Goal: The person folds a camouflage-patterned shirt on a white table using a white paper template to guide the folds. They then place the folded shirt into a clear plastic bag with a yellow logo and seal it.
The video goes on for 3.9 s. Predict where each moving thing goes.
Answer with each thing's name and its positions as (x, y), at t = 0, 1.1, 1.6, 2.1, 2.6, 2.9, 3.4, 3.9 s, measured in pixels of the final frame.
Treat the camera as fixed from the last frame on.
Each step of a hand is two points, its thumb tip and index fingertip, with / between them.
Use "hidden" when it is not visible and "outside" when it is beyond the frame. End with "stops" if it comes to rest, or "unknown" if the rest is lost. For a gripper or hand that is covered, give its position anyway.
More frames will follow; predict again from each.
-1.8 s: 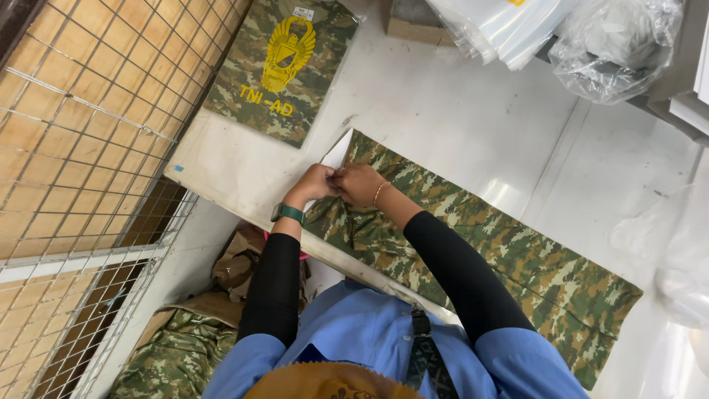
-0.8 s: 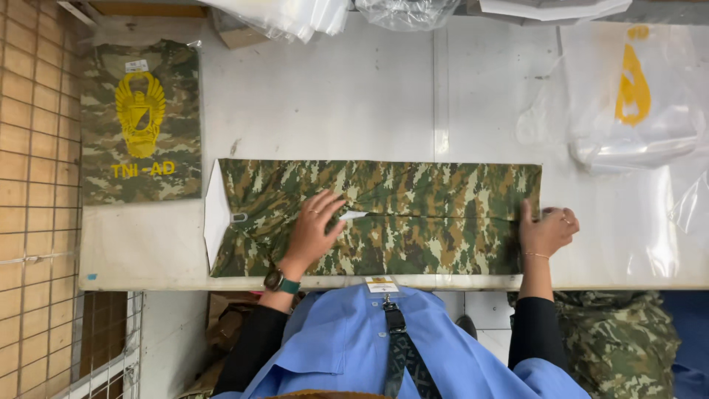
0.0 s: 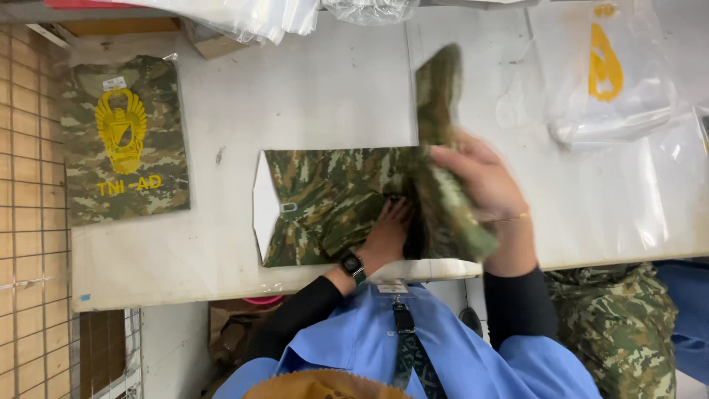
camouflage shirt: (382, 194) (367, 186) (372, 197) (369, 189) stops
left hand: (404, 234)/(408, 221) (312, 175)/(313, 182) (335, 142)/(328, 139) (332, 134)/(319, 139) (332, 135)/(320, 139) (334, 137)/(320, 139) (326, 125)/(331, 120) (329, 127)/(327, 121)
right hand: (429, 153)/(422, 135) (416, 249)/(420, 252) (419, 146)/(422, 148) (392, 147)/(400, 142) (461, 117)/(448, 126) (439, 131)/(438, 139) (421, 126)/(424, 125) (412, 128)/(408, 119)

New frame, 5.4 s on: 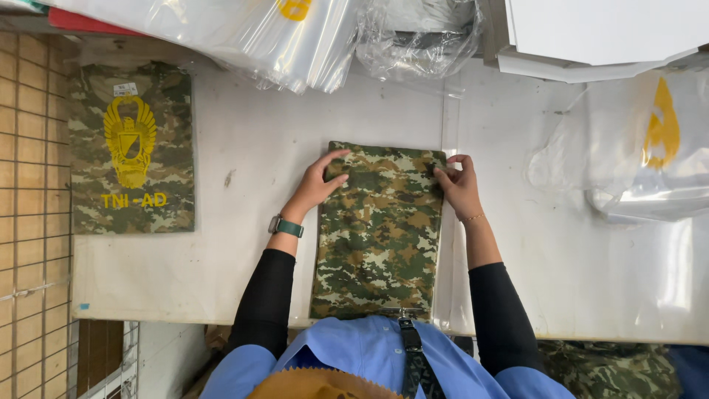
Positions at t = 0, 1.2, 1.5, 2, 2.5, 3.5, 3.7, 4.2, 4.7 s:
white paper template: hidden hidden hidden hidden (351, 153) (374, 154) (377, 156) (384, 155) (384, 152)
left hand: (345, 176)/(348, 154) (339, 163)/(336, 155) (335, 160)/(337, 158) (344, 169)/(343, 160) (346, 169)/(339, 166) (354, 160)/(349, 165) (356, 159)/(350, 165) (342, 155)/(339, 156) (339, 155)/(325, 163)
right hand: (436, 173)/(447, 162) (441, 166)/(446, 158) (450, 165)/(448, 164) (428, 179)/(431, 164) (444, 182)/(439, 174) (393, 170)/(399, 162) (396, 163)/(396, 170) (438, 157)/(440, 158) (438, 164)/(442, 160)

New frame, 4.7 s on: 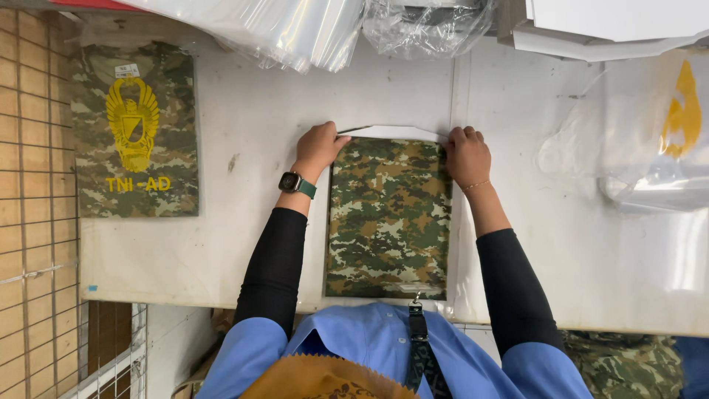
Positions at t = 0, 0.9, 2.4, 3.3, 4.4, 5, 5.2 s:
camouflage shirt: (389, 217) (393, 218) (381, 229) (381, 229) (381, 229) (382, 220) (403, 223)
white paper template: (392, 133) (385, 132) (385, 132) (385, 132) (385, 132) (387, 131) (452, 148)
clear plastic bag with yellow logo: (676, 124) (690, 118) (411, 236) (336, 224) (348, 241) (278, 192) (277, 182)
left hand: (346, 136)/(332, 143) (406, 216)/(410, 185) (389, 216)/(381, 177) (383, 291)/(384, 263) (351, 266)/(352, 259) (294, 243)/(312, 220) (295, 218)/(304, 192)
right hand: (448, 146)/(452, 142) (654, 168)/(650, 160) (367, 299)/(375, 297) (378, 280)/(380, 275) (438, 223)/(442, 222) (399, 171)/(420, 127) (449, 191)/(474, 165)

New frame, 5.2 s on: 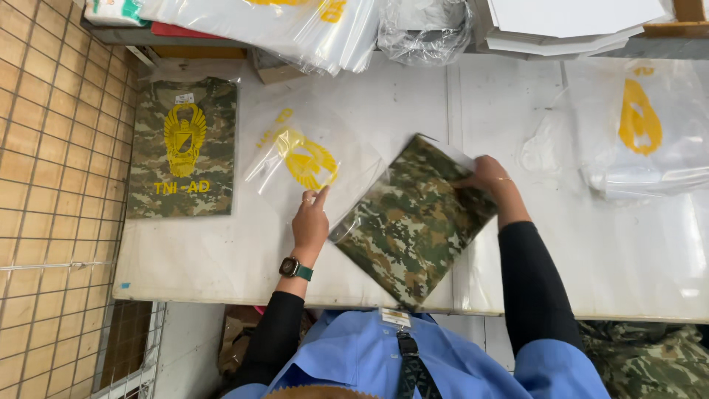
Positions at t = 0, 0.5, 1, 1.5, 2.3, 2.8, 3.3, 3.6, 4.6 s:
camouflage shirt: (414, 222) (472, 240) (433, 207) (432, 203) (402, 204) (389, 225) (393, 211) (408, 160) (389, 227)
white paper template: (452, 154) (558, 236) (507, 230) (495, 235) (422, 274) (379, 297) (390, 283) (404, 187) hidden
clear plastic bag with yellow logo: (310, 164) (311, 148) (326, 137) (319, 136) (367, 127) (389, 189) (393, 203) (408, 157) (388, 220)
left hand: (319, 212)/(327, 189) (344, 195)/(362, 176) (347, 220)/(351, 204) (340, 215)/(341, 213) (338, 178)/(341, 177) (336, 263)/(335, 265) (335, 276)/(330, 282) (325, 184)/(330, 193) (391, 217)/(394, 192)
right hand: (452, 188)/(472, 168) (539, 252)/(540, 241) (495, 245)/(515, 230) (377, 228)/(373, 211) (438, 152)/(438, 150) (450, 270)/(441, 251) (453, 275)/(448, 278) (518, 184)/(506, 175) (403, 208)/(410, 186)

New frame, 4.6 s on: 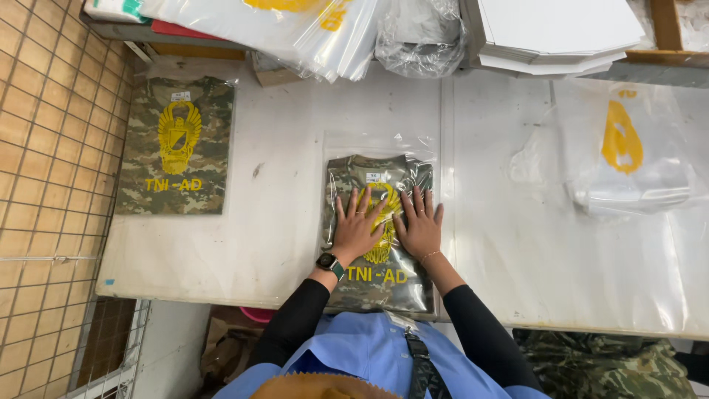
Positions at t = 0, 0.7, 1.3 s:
camouflage shirt: (379, 233) (252, 180) (160, 134)
clear plastic bag with yellow logo: (379, 225) (253, 171) (160, 127)
left hand: (382, 222)/(385, 198) (209, 191)/(191, 179) (217, 152)/(193, 138)
right hand: (394, 214)/(402, 193) (403, 238)/(400, 221) (400, 233)/(396, 228)

